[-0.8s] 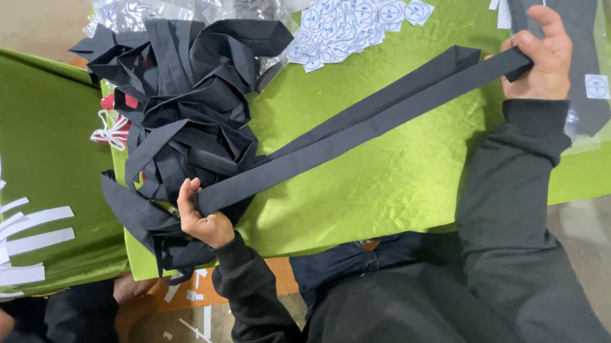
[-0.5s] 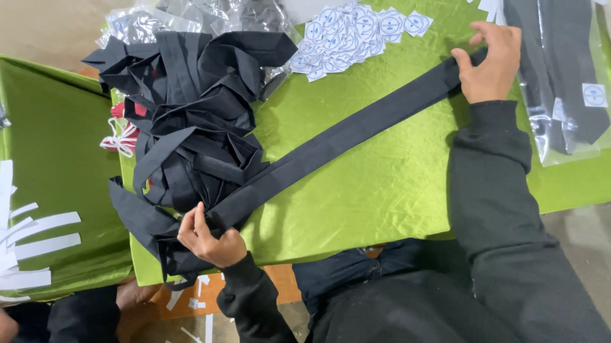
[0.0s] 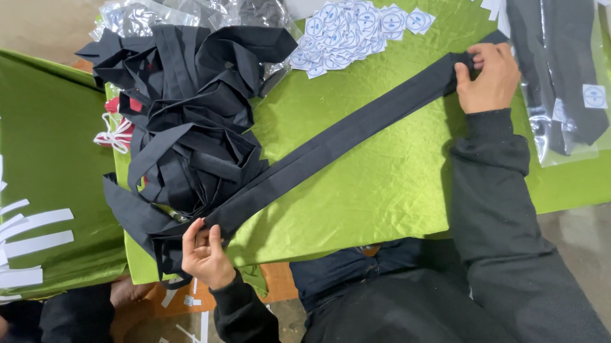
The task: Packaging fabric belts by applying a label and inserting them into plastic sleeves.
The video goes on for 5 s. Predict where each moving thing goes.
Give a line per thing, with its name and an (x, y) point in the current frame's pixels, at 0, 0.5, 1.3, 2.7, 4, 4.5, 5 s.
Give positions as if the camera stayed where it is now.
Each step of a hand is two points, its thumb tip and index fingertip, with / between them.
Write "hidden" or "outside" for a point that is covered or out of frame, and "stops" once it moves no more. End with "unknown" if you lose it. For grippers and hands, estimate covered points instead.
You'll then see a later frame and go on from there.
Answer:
black fabric belt: (344, 136) (332, 147) (345, 144) (355, 135) (340, 146) (340, 145) (344, 143)
left hand: (213, 227)/(200, 222) (206, 244)/(193, 239) (221, 238)/(207, 229) (365, 164)/(359, 134) (402, 133)/(402, 112) (401, 140)/(402, 111) (302, 213)/(281, 189)
right hand: (458, 65)/(469, 54) (442, 61)/(472, 38) (456, 45)/(467, 33) (500, 43)/(480, 17) (430, 71)/(432, 57) (410, 79)/(413, 57) (400, 84)/(401, 58)

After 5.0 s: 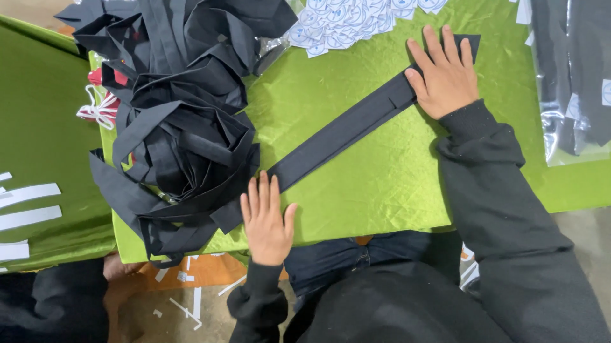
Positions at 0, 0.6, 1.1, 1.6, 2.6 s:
left hand: (295, 203)/(275, 177) (237, 222)/(214, 215) (223, 216)/(198, 211) (218, 223)/(203, 215) (216, 220)/(206, 217)
right hand: (409, 71)/(412, 40) (412, 69)/(415, 42) (437, 59)/(437, 37) (448, 52)/(462, 39) (439, 49)/(461, 38)

